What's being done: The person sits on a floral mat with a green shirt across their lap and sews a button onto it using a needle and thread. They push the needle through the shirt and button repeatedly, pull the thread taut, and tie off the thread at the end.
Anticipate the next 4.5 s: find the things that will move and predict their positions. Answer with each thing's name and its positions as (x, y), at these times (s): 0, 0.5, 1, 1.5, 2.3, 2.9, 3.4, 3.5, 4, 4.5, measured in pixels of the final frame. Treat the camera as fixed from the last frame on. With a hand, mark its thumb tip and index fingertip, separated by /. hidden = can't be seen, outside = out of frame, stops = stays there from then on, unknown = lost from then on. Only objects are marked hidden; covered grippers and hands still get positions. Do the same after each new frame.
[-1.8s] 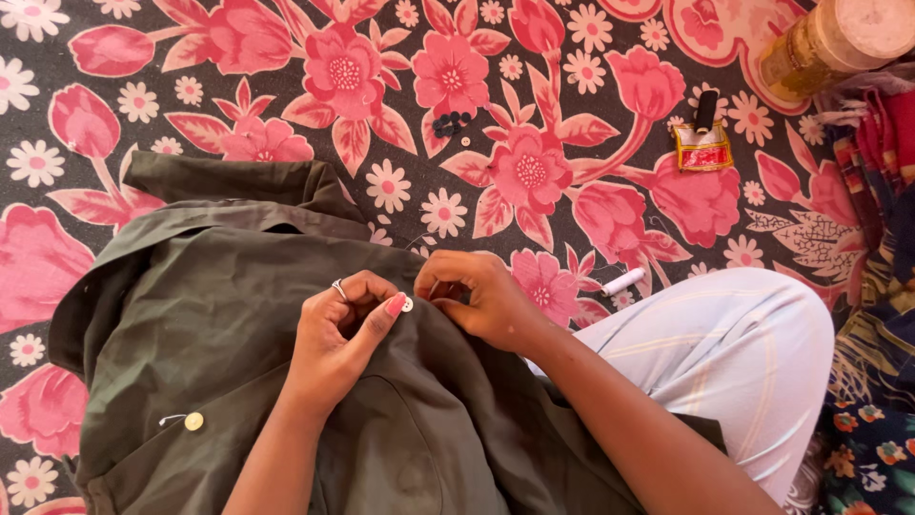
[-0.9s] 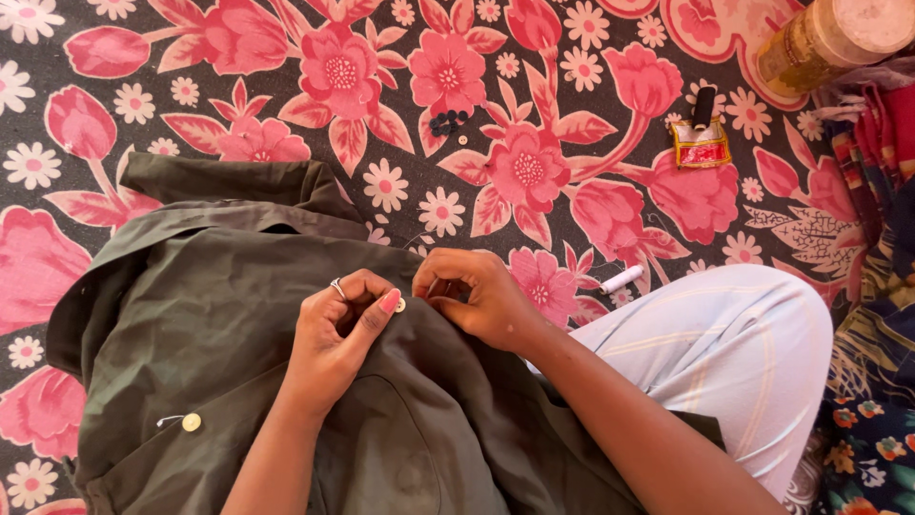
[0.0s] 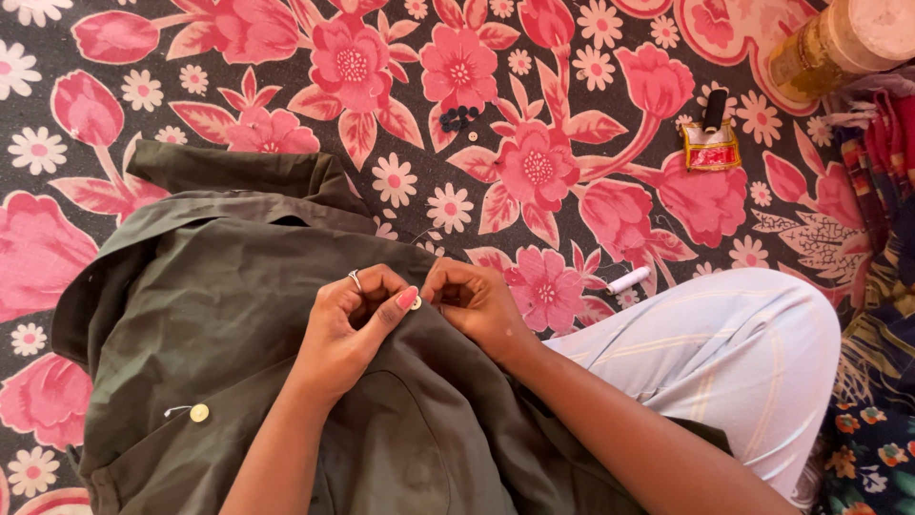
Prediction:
olive green shirt: (329, 351) (328, 353) (326, 355) (327, 356) (323, 353) (323, 350) (328, 351) (328, 352) (342, 355) (373, 357)
small cream button: (415, 302) (407, 294) (403, 291) (402, 288) (411, 293) (418, 297) (409, 290) (408, 289) (411, 283) (441, 322)
white thread: hidden hidden (425, 244) (432, 276) (433, 239) (435, 282) (506, 292) (475, 279) (570, 229) (486, 304)
left hand: (409, 298)/(406, 310) (403, 289)/(404, 304) (399, 284)/(394, 302) (396, 283)/(393, 300) (399, 287)/(402, 295) (415, 289)/(405, 292) (405, 284)/(396, 294) (404, 283)/(393, 296) (408, 280)/(395, 289) (436, 339)/(441, 313)
right hand: (426, 312)/(431, 304) (424, 304)/(416, 295) (427, 298)/(413, 288) (429, 296)/(408, 274) (415, 298)/(408, 289) (468, 279)/(455, 271) (616, 265)/(625, 285) (675, 209)/(675, 236) (776, 157)/(765, 166) (543, 293)/(540, 304)

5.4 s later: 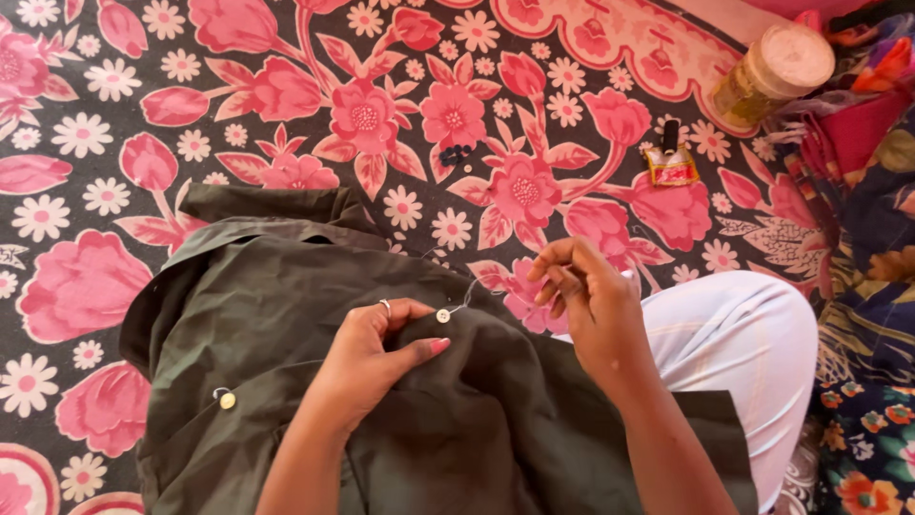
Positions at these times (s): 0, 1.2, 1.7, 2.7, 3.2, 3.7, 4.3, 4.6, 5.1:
olive green shirt: (365, 366) (358, 375) (357, 376) (360, 371) (363, 370) (361, 379) (364, 387) (357, 386) (357, 384)
small cream button: (443, 315) (434, 327) (423, 323) (396, 310) (401, 309) (404, 316) (415, 320) stops
sewing needle: hidden (459, 321) (533, 304) (668, 272) (738, 248) (630, 278) (498, 316) (430, 335) (427, 336)
white thread: (470, 290) (457, 298) (494, 338) (535, 289) (558, 278) (497, 302) (446, 302) (451, 299) (458, 314)
left hand: (443, 348)/(445, 329) (435, 341)/(427, 317) (424, 331)/(416, 315) (397, 315)/(390, 301) (402, 315)/(397, 302) (405, 322)/(401, 306) (414, 328)/(409, 313) stops
right hand: (560, 275)/(539, 272) (489, 308)/(490, 306) (580, 361)/(579, 355) (707, 269)/(713, 265) (770, 257)/(783, 248) (791, 232)/(801, 239) (474, 316)/(468, 311) (446, 351)/(444, 350) (444, 351)/(442, 352)

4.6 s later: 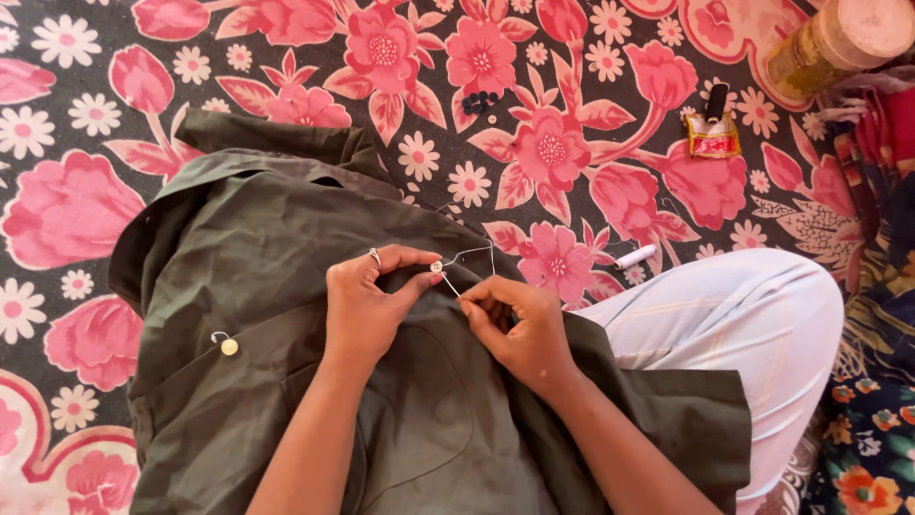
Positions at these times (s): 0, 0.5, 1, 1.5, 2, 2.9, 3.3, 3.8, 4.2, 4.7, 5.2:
olive green shirt: (372, 332) (372, 330) (377, 326) (382, 316) (387, 315) (385, 326) (378, 326) (382, 329) (381, 329) (370, 329) (362, 322)
sewing needle: (452, 286) (448, 288) (451, 282) (452, 279) (460, 274) (420, 245) (400, 230) (395, 232) (456, 250) (467, 270) (604, 182)
white thread: (478, 250) (483, 268) (481, 267) (489, 261) (500, 248) (501, 251) (469, 282) (527, 322) (542, 329) (523, 358) (500, 240)
left hand: (435, 275)/(430, 257) (435, 279)/(433, 256) (438, 275)/(432, 264) (443, 274)/(442, 271) (454, 274)/(453, 269) (453, 272)/(458, 267) (414, 244)/(408, 249) (414, 241)/(406, 246) (450, 273)/(456, 270) (444, 282)/(457, 277) (435, 265)/(433, 263)
right hand: (467, 305)/(465, 303) (465, 305)/(462, 305) (468, 299)/(464, 301) (461, 295)/(463, 296) (466, 290)/(468, 293) (467, 291)/(467, 284) (497, 319)/(512, 304) outside/(557, 469) (500, 229)/(489, 239) (473, 247)/(484, 254) (629, 166)/(621, 172)

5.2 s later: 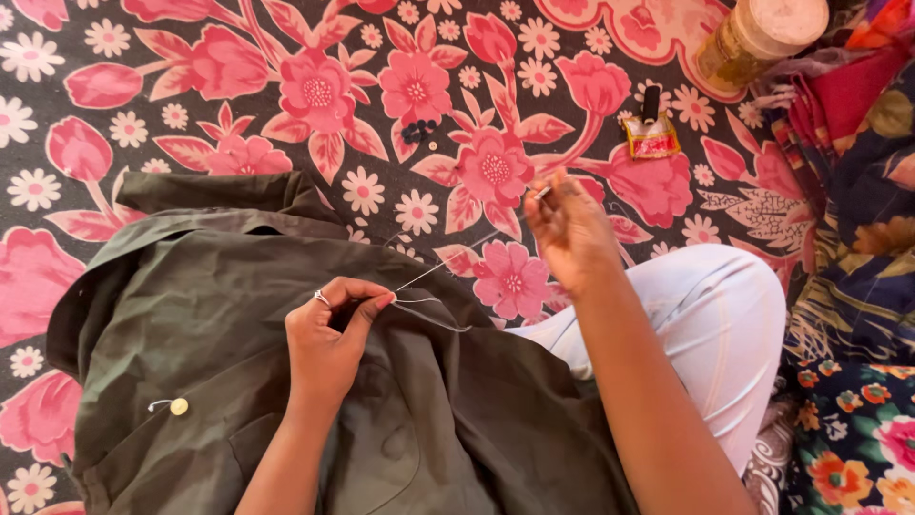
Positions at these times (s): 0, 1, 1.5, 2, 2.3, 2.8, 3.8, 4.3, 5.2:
olive green shirt: (312, 362) (338, 351) (338, 360) (344, 357) (342, 355) (342, 357) (339, 360) stops
small cream button: hidden (337, 292) (328, 303) (396, 322) (394, 330) (396, 327) (406, 316) (406, 316) (391, 305)
white thread: (450, 260) (525, 258) (461, 270) (417, 304) (416, 237) (414, 238) (430, 308) (429, 310) hidden
left hand: (380, 296)/(377, 295) (333, 289)/(331, 288) (320, 300)/(316, 300) (385, 317)/(380, 313) (383, 324)/(381, 322) (386, 320)/(380, 321) (397, 310)/(388, 309) (397, 309)/(388, 308) (383, 299)/(377, 301)
right hand: (562, 175)/(556, 182) (746, 159)/(747, 171) (654, 180)/(653, 171) (451, 309)/(444, 318) (425, 315)/(409, 312) (433, 328)/(412, 324) (419, 326)/(418, 318) (426, 327)/(415, 314) (418, 311)/(399, 299)

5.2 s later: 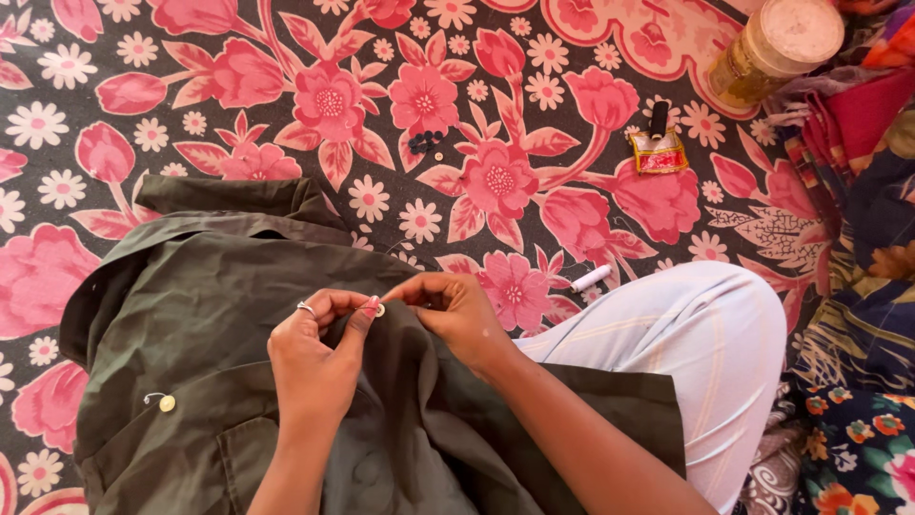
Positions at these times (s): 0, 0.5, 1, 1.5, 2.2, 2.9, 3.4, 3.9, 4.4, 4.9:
olive green shirt: (317, 363) (315, 363) (313, 364) (314, 364) (303, 375) (306, 386) (302, 395) (292, 371) (299, 349) (312, 350)
small cream button: (377, 309) (364, 299) (363, 299) (359, 297) hidden hidden hidden (355, 294) (350, 285) (357, 309)
white thread: hidden hidden (377, 281) hidden hidden hidden hidden (431, 309) (509, 242) (513, 259)
left hand: (369, 303)/(364, 304) (357, 292)/(352, 296) (354, 294)/(352, 297) (353, 292)/(349, 295) (366, 299)/(363, 295) (363, 300)/(346, 295) (352, 289)/(339, 289) (350, 289)/(336, 288) (343, 279)/(331, 278) (349, 310)/(342, 305)
right hand: (407, 316)/(388, 303) (403, 290)/(382, 283) (411, 281)/(384, 273) (408, 284)/(380, 272) (383, 313)/(376, 307) (371, 314)/(366, 309) (394, 321)/(379, 320) (505, 279)/(514, 293) (714, 171)/(709, 176) (716, 183)/(712, 190)

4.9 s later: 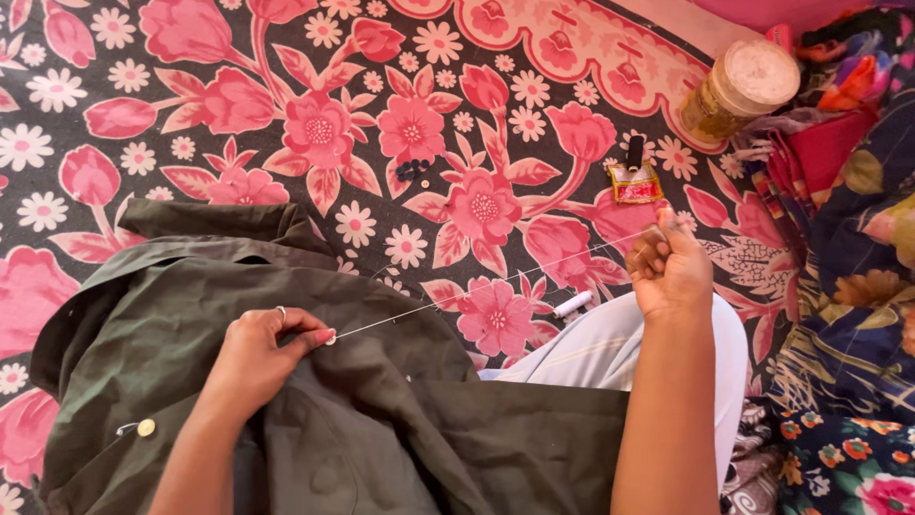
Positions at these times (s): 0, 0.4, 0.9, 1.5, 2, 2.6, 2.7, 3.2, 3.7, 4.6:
olive green shirt: (283, 379) (281, 379) (286, 392) (286, 398) (283, 393) (282, 412) (275, 416) (272, 407) (271, 413) (269, 402)
small cream button: (330, 338) (324, 315) (337, 326) (339, 331) (341, 333) hidden hidden hidden hidden (342, 323)
white thread: (486, 286) (480, 276) (376, 323) (357, 328) (356, 329) (367, 328) (367, 328) (363, 325) (359, 321) (345, 344)
left hand: (322, 338)/(315, 333) (313, 316)/(314, 320) (332, 344)/(333, 328) (323, 332)/(329, 328) (327, 333)/(333, 329) (341, 339)/(341, 332) (341, 336)/(339, 331) (344, 339)/(346, 333) (339, 323)/(339, 316) (333, 322)/(333, 315)
right hand: (671, 213)/(668, 221) (644, 222)/(647, 228) (419, 289)/(408, 276) (353, 353)/(358, 357) (351, 350)/(358, 355) (364, 346)/(366, 351) (366, 347)/(368, 352) (362, 343)/(367, 349) (357, 335)/(359, 339) (361, 346)/(365, 343)

